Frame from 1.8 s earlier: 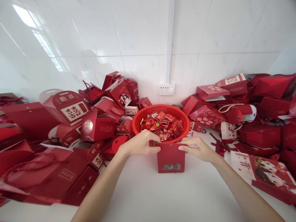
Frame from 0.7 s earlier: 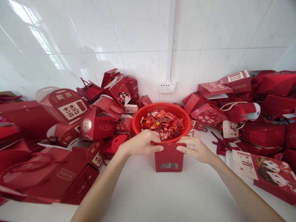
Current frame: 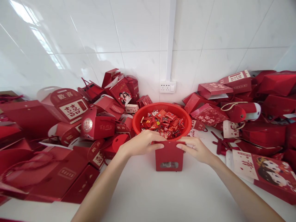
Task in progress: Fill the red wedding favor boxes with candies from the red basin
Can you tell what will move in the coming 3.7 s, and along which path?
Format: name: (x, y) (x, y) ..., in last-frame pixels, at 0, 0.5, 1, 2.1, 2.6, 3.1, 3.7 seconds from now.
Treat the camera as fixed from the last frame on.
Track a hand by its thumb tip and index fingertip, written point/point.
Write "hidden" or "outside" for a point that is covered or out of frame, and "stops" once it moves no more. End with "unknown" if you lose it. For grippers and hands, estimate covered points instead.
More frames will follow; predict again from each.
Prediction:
red favor box with window: (169, 156) (169, 156) (170, 157) (173, 166) (173, 167) (173, 154) (168, 148)
left hand: (164, 146)/(168, 147) (164, 146)/(166, 147) (165, 148)/(167, 148) (169, 146)/(168, 148) (169, 144)/(167, 148) (163, 133)/(164, 136) (158, 127)/(158, 130)
right hand: (176, 145)/(172, 146) (176, 144)/(172, 144) (181, 148)/(178, 150) (187, 153)/(192, 165) (187, 156)/(189, 165) (191, 163)/(180, 147) (193, 161)/(175, 150)

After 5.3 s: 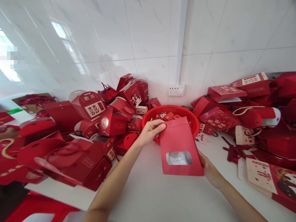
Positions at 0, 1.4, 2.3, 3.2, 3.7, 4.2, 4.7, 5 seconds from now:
red favor box with window: (180, 148) (152, 86) (152, 92) stops
cartoon couple favor box: (277, 184) (277, 184) (277, 184) (277, 184) (277, 184) (277, 184) (276, 186) (244, 170)
left hand: (168, 126)/(168, 131) (142, 80)/(140, 81) (152, 87)/(146, 81) (182, 114)/(182, 112) (192, 145)/(195, 147) (190, 147)/(193, 150) (190, 147)/(193, 150) (192, 146)/(194, 144)

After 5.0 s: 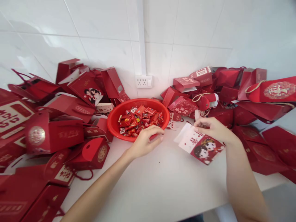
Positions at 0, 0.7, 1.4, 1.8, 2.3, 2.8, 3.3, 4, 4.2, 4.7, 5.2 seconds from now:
cartoon couple favor box: (202, 146) (155, 149) (147, 162) stops
bunch of red patterned candy packets: hidden hidden hidden hidden (149, 125) (147, 123) (146, 118) (148, 116) (148, 115) stops
left hand: (163, 138)/(165, 135) (151, 131)/(153, 132) (142, 141)/(146, 142) (140, 135)/(141, 133) (142, 140)/(146, 132) (142, 131)/(146, 123) (141, 123)/(149, 114) (148, 123)/(151, 112) (149, 121)/(151, 111) (148, 122)/(151, 108) (150, 117)/(149, 113)
right hand: (193, 129)/(195, 131) (167, 140)/(169, 142) (155, 115)/(157, 118) (151, 126)/(152, 124) (156, 131)/(152, 128) (152, 127)/(148, 121) (147, 126)/(148, 115) (149, 123)/(148, 116) (149, 122)/(149, 114) (151, 124)/(149, 115) (148, 121)/(147, 116)

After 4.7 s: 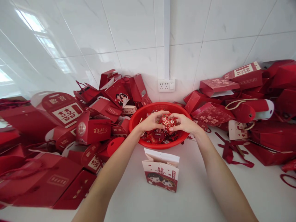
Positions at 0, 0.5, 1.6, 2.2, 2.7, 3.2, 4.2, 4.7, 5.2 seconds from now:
bunch of red patterned candy packets: (168, 122) (169, 120) (168, 121) (167, 118) (169, 117) (176, 111) stops
left hand: (166, 129)/(171, 114) (168, 124)/(168, 119) (169, 122)/(166, 124) (169, 121)/(168, 119) (167, 117)/(167, 117) (156, 132)/(155, 123) (155, 125)/(155, 122) (160, 125)/(161, 120) (162, 115)/(161, 114)
right hand: (169, 131)/(168, 120) (167, 127)/(166, 122) (165, 127)/(172, 127) (168, 120)/(168, 120) (167, 119)/(166, 116) (173, 113)/(173, 110) stops

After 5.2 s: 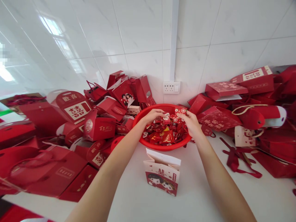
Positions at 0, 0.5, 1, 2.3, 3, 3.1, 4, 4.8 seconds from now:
bunch of red patterned candy packets: (180, 114) (179, 114) (179, 115) (179, 116) (175, 119) (175, 119) (178, 118) (178, 118)

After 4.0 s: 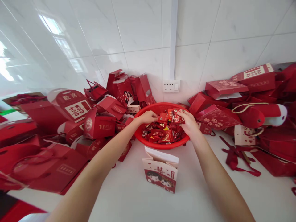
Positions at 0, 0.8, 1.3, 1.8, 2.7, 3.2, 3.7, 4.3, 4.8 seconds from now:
bunch of red patterned candy packets: (177, 117) (177, 116) (177, 117) (177, 117) (176, 116) (177, 116) (171, 118) (165, 125) (171, 121)
red candy packet with white circle: hidden hidden hidden hidden (156, 110) (158, 105) (151, 119) (151, 121) (154, 119)
left hand: (158, 121)/(157, 122) (161, 119)/(152, 121) (155, 115)/(154, 116) (155, 123)/(156, 123) (156, 109)/(154, 112) (160, 103)/(159, 106) (150, 114)/(151, 113) (143, 117)/(152, 115) (156, 122)/(156, 109)
right hand: (176, 112)/(177, 111) (177, 112)/(178, 112) (177, 112)/(178, 112) (175, 113)/(177, 111) (175, 112)/(176, 110) (176, 111)/(177, 109) (170, 110)/(167, 110) (157, 120)/(160, 115) (165, 116)/(169, 110)

